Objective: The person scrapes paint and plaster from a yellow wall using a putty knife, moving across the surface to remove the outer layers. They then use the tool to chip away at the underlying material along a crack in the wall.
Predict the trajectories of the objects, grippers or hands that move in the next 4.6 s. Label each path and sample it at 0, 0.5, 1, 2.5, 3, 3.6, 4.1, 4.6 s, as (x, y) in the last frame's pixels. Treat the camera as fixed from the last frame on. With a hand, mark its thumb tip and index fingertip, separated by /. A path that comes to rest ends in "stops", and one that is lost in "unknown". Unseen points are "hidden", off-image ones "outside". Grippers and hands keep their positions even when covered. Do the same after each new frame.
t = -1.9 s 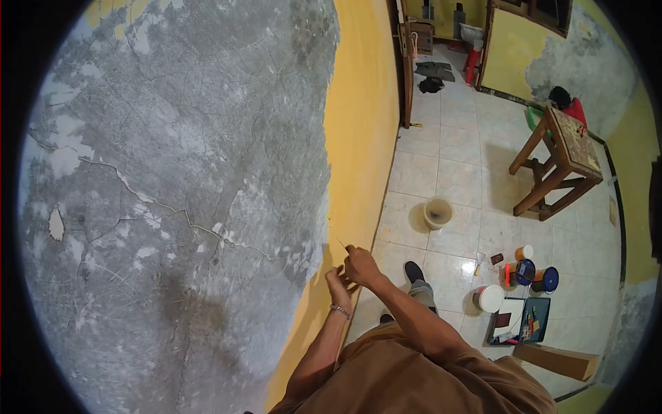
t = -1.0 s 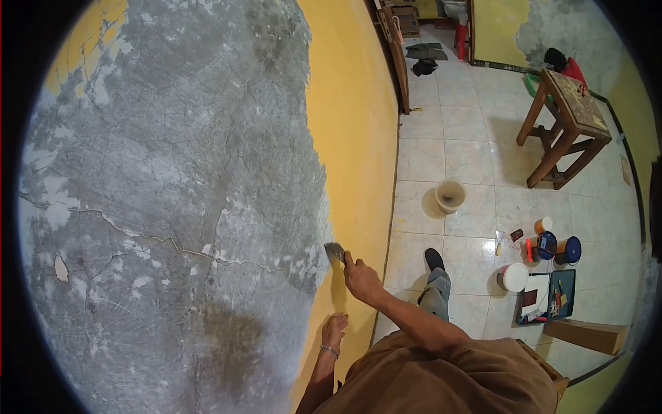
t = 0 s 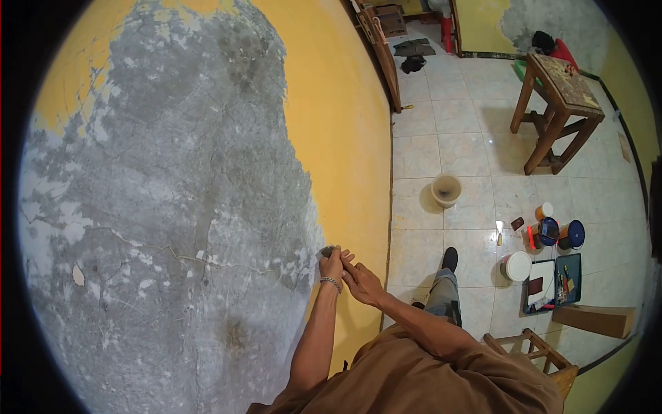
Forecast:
metal putty knife: (335, 258) (332, 251) (327, 259) (333, 240) (327, 250) (327, 243) (328, 240) (331, 245)
left hand: (342, 244)/(343, 248) (332, 242)/(339, 244) (329, 250)/(335, 253) (320, 289)/(328, 285) (327, 241)/(338, 247) (325, 235)/(334, 238) (329, 232)/(338, 235) (332, 238)/(339, 241)
right hand: (346, 274)/(344, 255) (347, 265)/(344, 250) (342, 271)/(340, 257) (337, 244)/(340, 238) (338, 267)/(338, 246) (343, 260)/(338, 247) (346, 253)/(341, 245) (349, 260)/(344, 249)

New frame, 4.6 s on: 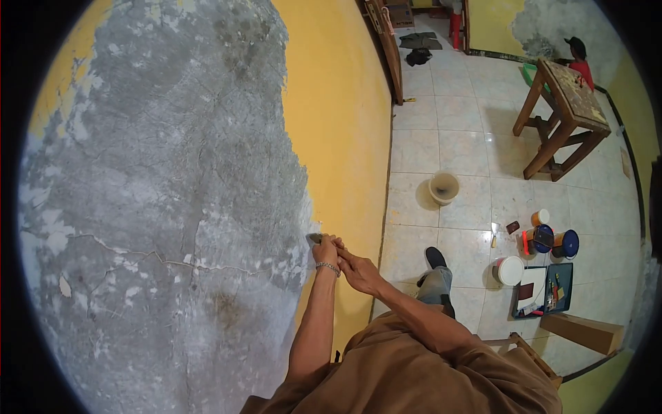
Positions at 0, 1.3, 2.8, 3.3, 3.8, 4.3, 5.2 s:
metal putty knife: (325, 244) (325, 232) (323, 235) (333, 239) (326, 230) (324, 227) (334, 234)
left hand: (326, 236)/(334, 240) (328, 231)/(334, 237) (329, 231)/(331, 239) (338, 230)/(337, 237) (336, 231)/(334, 238) (336, 229)/(333, 236) (342, 227)/(345, 237)
right hand: (343, 261)/(339, 249) (340, 246)/(334, 254) (336, 250)/(331, 244) (340, 251)/(336, 245) (337, 242)/(334, 247) (337, 240)/(334, 246) (350, 259)/(347, 246)

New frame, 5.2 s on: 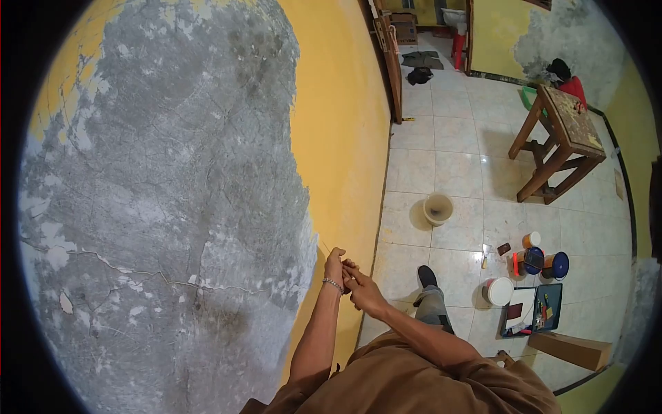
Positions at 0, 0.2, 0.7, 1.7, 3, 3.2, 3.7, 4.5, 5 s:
metal putty knife: (333, 256) (322, 258) (318, 253) (319, 245) (325, 234) (328, 271) (327, 253) (316, 302) (319, 269)
left hand: (341, 249)/(343, 259) (332, 252)/(331, 260) (330, 252)/(327, 257) (328, 247)/(326, 254) (336, 232)/(338, 239) (336, 270)/(346, 274) (312, 332)/(327, 330) (313, 344)/(326, 341) (312, 320)/(325, 316)
right hand: (348, 281)/(345, 268) (336, 283)/(337, 268) (333, 272)/(335, 266) (329, 266)/(332, 266) (337, 249)/(337, 245) (339, 294)/(340, 279) (332, 266)/(337, 258) (320, 319)/(323, 305) (324, 287)/(331, 275)

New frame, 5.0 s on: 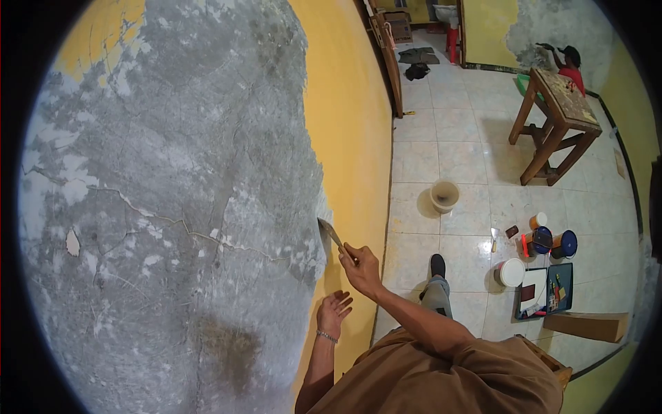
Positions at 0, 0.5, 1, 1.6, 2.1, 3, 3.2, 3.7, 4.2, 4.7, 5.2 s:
metal putty knife: (336, 239) (337, 218) (340, 215) (337, 218) (337, 216) (338, 223) (344, 205) (345, 231) (339, 225) (341, 221) (341, 217)
left hand: (330, 295)/(343, 293) (344, 207)/(346, 215) (341, 210)/(347, 214) (340, 206)/(345, 210) (337, 209)/(345, 211) (338, 215)/(345, 220) (348, 199)/(354, 205) (352, 224)/(355, 228) (346, 221)/(346, 230) (350, 225)/(351, 231) (351, 218)/(350, 226)
right hand: (343, 256)/(348, 246) (356, 235)/(356, 229) (361, 230)/(359, 223) (356, 234)/(359, 233) (360, 234)/(359, 228) (357, 239)/(355, 229) (360, 218)/(359, 213) (354, 242)/(350, 230) (348, 231)/(345, 235) (354, 232)/(352, 240) (354, 225)/(353, 238)

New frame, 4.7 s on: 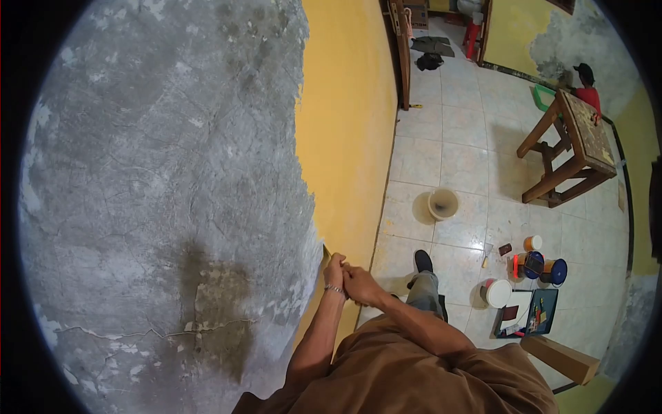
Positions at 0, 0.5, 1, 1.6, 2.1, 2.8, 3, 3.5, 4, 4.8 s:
metal putty knife: (332, 257) (332, 254) (334, 253) (326, 275) (325, 274) (329, 267) (330, 264) (325, 272) (325, 263) (325, 255)
right hand: (345, 275)/(342, 279) (345, 269)/(343, 280) (346, 267)/(341, 269) (344, 299)/(340, 288) (338, 296)/(334, 284) (343, 285)/(340, 275) (341, 283)/(339, 274) (337, 294)/(336, 284) (338, 287)/(336, 278) (337, 276)/(336, 264)

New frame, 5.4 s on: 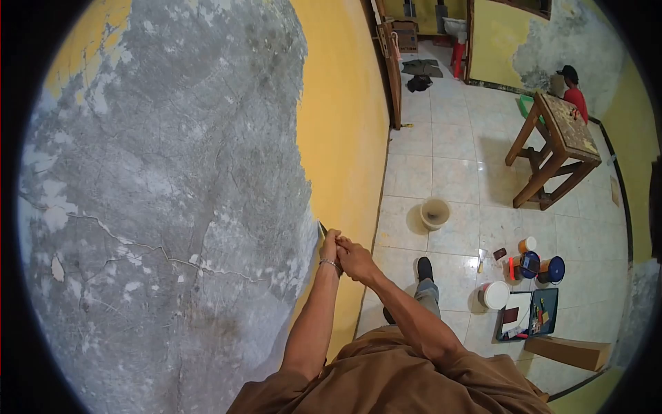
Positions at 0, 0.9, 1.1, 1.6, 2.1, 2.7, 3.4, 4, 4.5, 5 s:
metal putty knife: (327, 234) (323, 239) (325, 233) (324, 229) (321, 229) (327, 231) (323, 227) (321, 222) stops
left hand: (340, 232)/(340, 241) (333, 235)/(332, 246) (334, 232)/(332, 242) (333, 225)/(333, 235) (330, 226)/(331, 234) (336, 228)/(337, 238) (332, 226)/(330, 237) (327, 220)/(326, 232) (328, 222)/(327, 233) (328, 219)/(329, 228)
right hand: (342, 249)/(339, 246) (336, 256)/(340, 251) (339, 254)/(341, 251) (338, 247)/(341, 244) (335, 247)/(339, 243) (339, 244)/(343, 244) (336, 245)/(341, 242) (332, 240)/(334, 237) (337, 244)/(341, 239) (337, 240)/(340, 239)

